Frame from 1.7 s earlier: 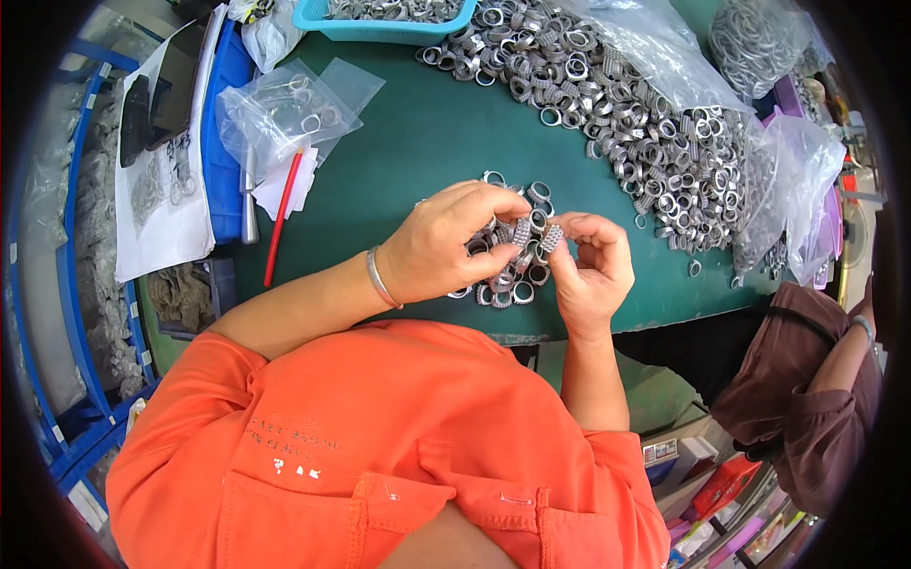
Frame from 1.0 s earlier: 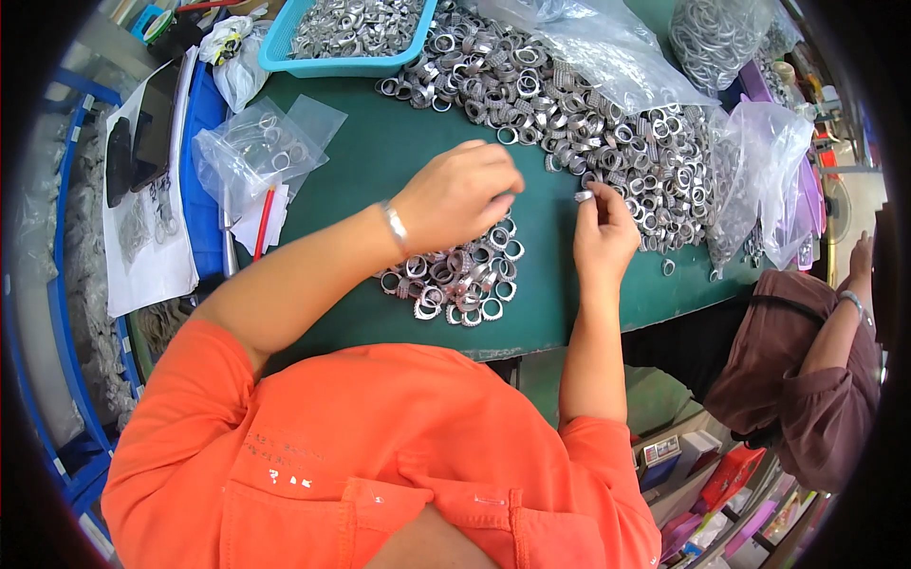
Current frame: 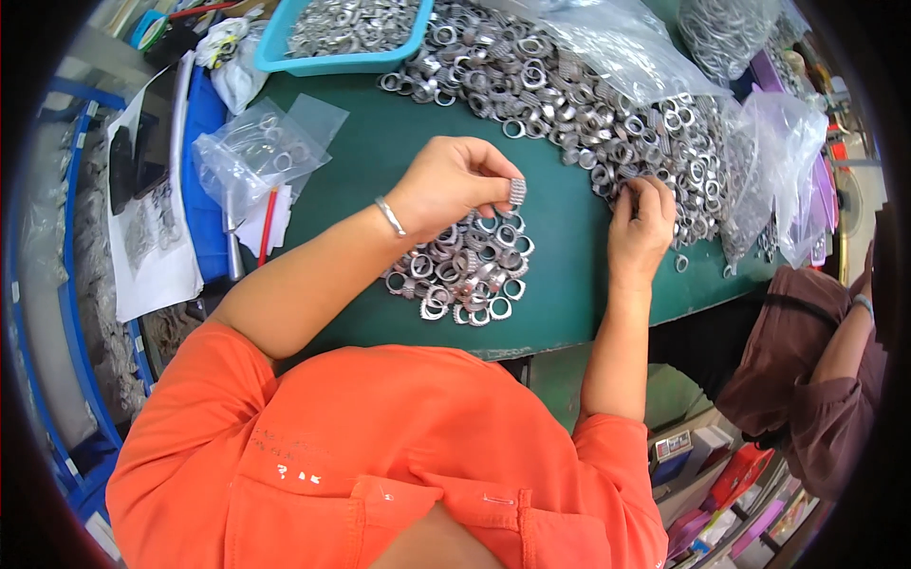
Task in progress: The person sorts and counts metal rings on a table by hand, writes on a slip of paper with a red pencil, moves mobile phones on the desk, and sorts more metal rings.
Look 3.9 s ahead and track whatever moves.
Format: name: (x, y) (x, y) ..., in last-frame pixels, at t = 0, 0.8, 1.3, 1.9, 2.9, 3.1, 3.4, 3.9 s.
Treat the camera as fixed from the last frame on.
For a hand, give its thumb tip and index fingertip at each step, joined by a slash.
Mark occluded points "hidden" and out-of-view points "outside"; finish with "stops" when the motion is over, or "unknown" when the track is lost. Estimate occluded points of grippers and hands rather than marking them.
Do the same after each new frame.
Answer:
studded silver ring: (517, 191) (496, 221) hidden hidden hidden hidden hidden hidden
studded silver ring: hidden hidden (604, 247) (592, 267) hidden hidden hidden hidden
studded silver ring: hidden hidden hidden hidden (593, 250) (570, 253) hidden hidden
left hand: (512, 188)/(514, 181) (491, 210)/(502, 206) (484, 209)/(499, 215) (560, 151)/(564, 145) (566, 213)/(568, 215) (566, 219)/(567, 221) (561, 219)/(564, 221) (557, 226)/(562, 227)
right hand: (628, 190)/(633, 181) (556, 229)/(543, 216) (597, 250)/(607, 240) (596, 262)/(591, 252) (586, 261)/(591, 256) (563, 266)/(567, 260) (601, 236)/(603, 222) (589, 235)/(593, 222)

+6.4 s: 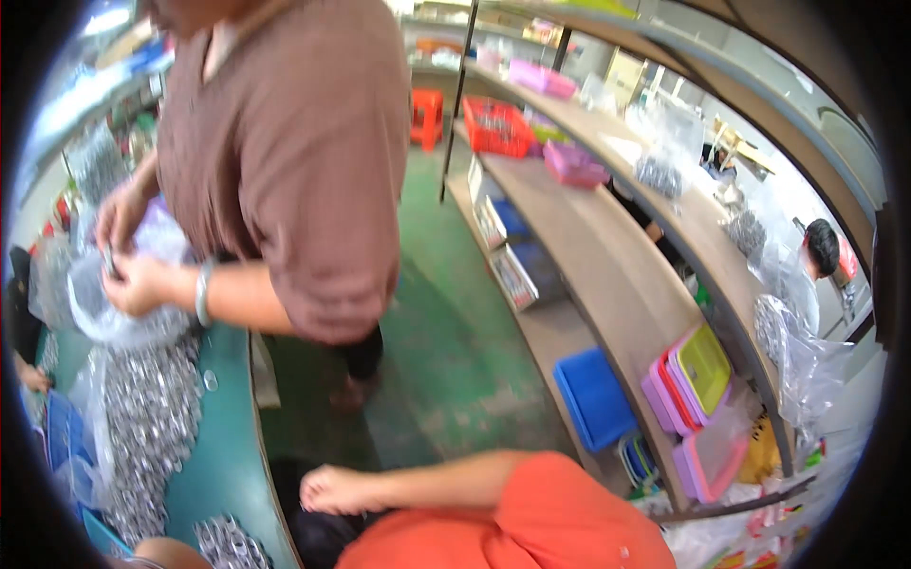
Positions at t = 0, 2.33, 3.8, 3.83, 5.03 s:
right hand: (310, 507)/(310, 510) (479, 506)/(480, 522) (382, 497)/(397, 513) (381, 498)/(397, 513) (374, 469)/(364, 450)

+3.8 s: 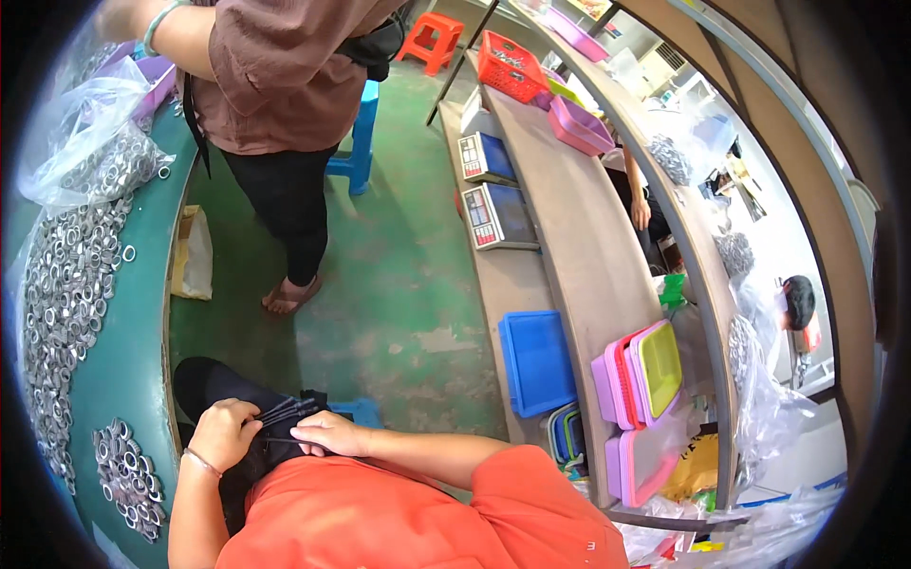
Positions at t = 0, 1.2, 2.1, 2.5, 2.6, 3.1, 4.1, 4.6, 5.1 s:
left hand: (258, 427)/(255, 416) (296, 429)/(288, 410) (260, 408)/(262, 408) stops
right hand: (292, 428)/(308, 449) (288, 393)/(281, 368) (297, 400)/(294, 386) stops

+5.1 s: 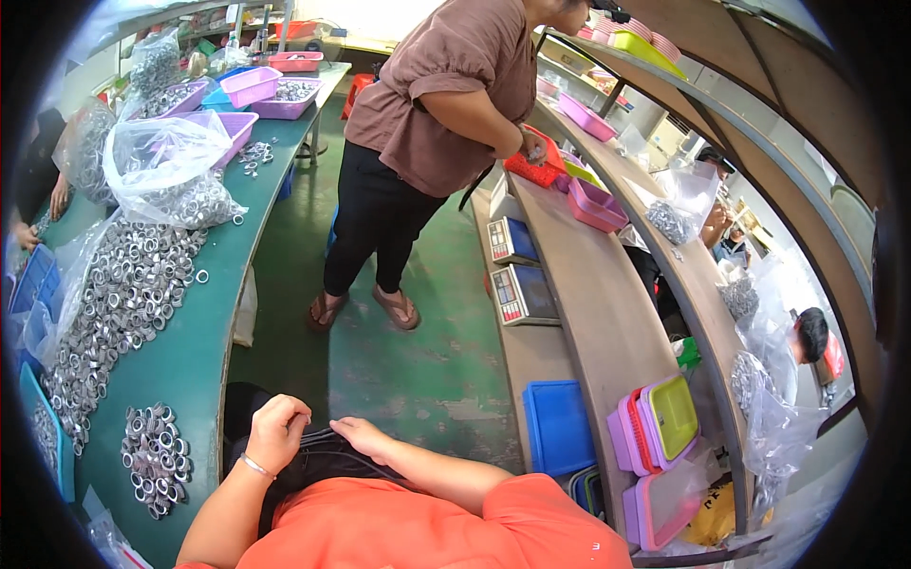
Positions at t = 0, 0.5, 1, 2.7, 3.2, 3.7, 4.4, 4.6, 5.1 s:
studded silver ring: hidden hidden hidden hidden hidden hidden hidden (120, 311) (126, 369)
left hand: (301, 415)/(304, 413) (297, 411)/(298, 410) (294, 407)/(296, 407) (171, 482)/(163, 479) (162, 482)/(147, 471) (170, 480)/(154, 468) (128, 374)/(84, 343) (132, 334)/(115, 298) (118, 307)/(106, 281)
right hand: (328, 420)/(328, 428) (343, 411)/(337, 426) (340, 423)/(337, 430) (203, 372)/(199, 369) (173, 304)/(159, 309) (150, 334)/(139, 343) (156, 306)/(142, 308) (182, 342)/(178, 337) (207, 346)/(203, 344)

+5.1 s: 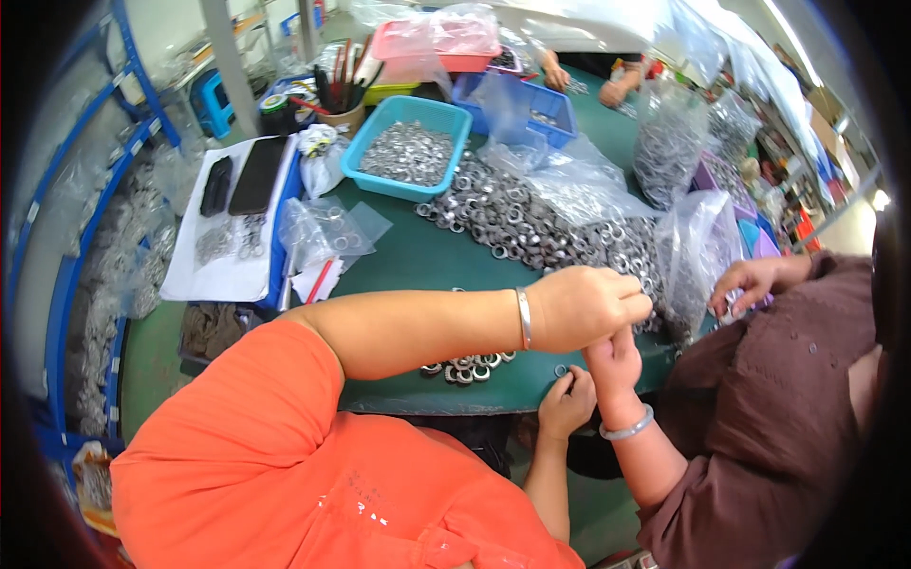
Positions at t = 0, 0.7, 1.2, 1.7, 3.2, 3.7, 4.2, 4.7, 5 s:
studded silver ring: (554, 324) (482, 342) (509, 351) (506, 351) hidden hidden hidden hidden hidden
studded silver ring: hidden hidden (453, 328) (466, 347) (461, 270) (479, 293) (492, 308) (500, 317) (507, 319)
left hand: (616, 324)/(639, 308) (476, 329)/(482, 330) (453, 322)/(461, 316) (470, 342)/(470, 335) (463, 266)/(458, 262) (477, 292)/(472, 282) (482, 313)/(480, 299) (493, 327)/(490, 309) (485, 321)/(487, 314)
right hand: (571, 372)/(572, 367) (488, 346)/(488, 328) (510, 346)/(508, 339) (507, 349)/(499, 342) (476, 164)/(469, 153) (478, 307)/(485, 295) (496, 318)/(501, 306) (499, 318)/(494, 309) (504, 318)/(500, 308)

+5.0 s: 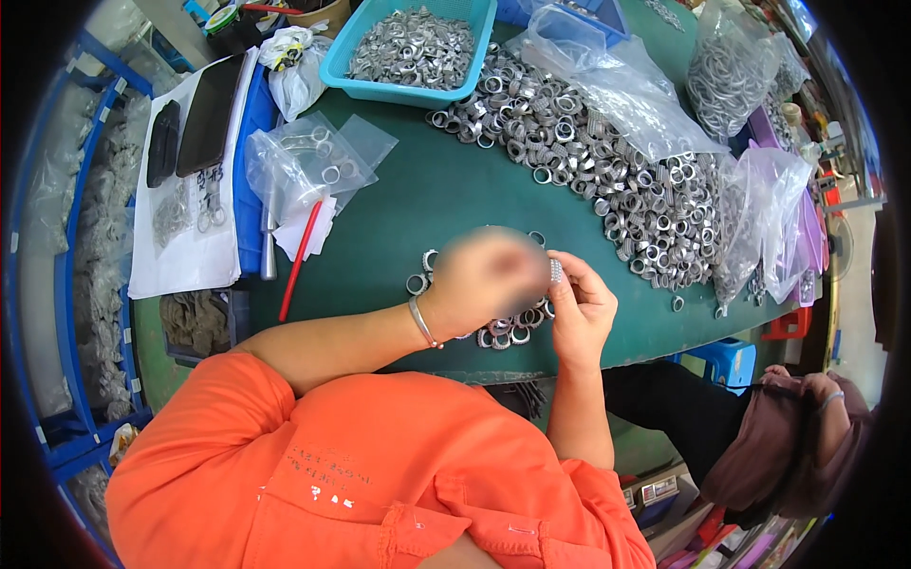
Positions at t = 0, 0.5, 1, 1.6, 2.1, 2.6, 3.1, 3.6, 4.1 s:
studded silver ring: (555, 270) (553, 280) (551, 277) (549, 275) (549, 284) (547, 285) (560, 291) (573, 296) (573, 296)
studded silver ring: hidden hidden hidden hidden hidden hidden hidden (621, 250) (614, 285)
left hand: (528, 273)/(530, 263) (528, 280)/(533, 279) (535, 290)/(535, 285) (540, 294)/(539, 255) (533, 295)/(552, 261) (536, 282)/(545, 268) (515, 234)/(519, 216) (522, 275)/(537, 254) (524, 277)/(540, 253)
right hand: (551, 268)/(547, 254) (550, 277)/(553, 260) (549, 283)/(547, 259) (553, 290)/(582, 257) (542, 300)/(572, 272) (544, 304)/(584, 276) (586, 306)/(590, 297) (625, 259)/(629, 256) (609, 294)/(612, 289)

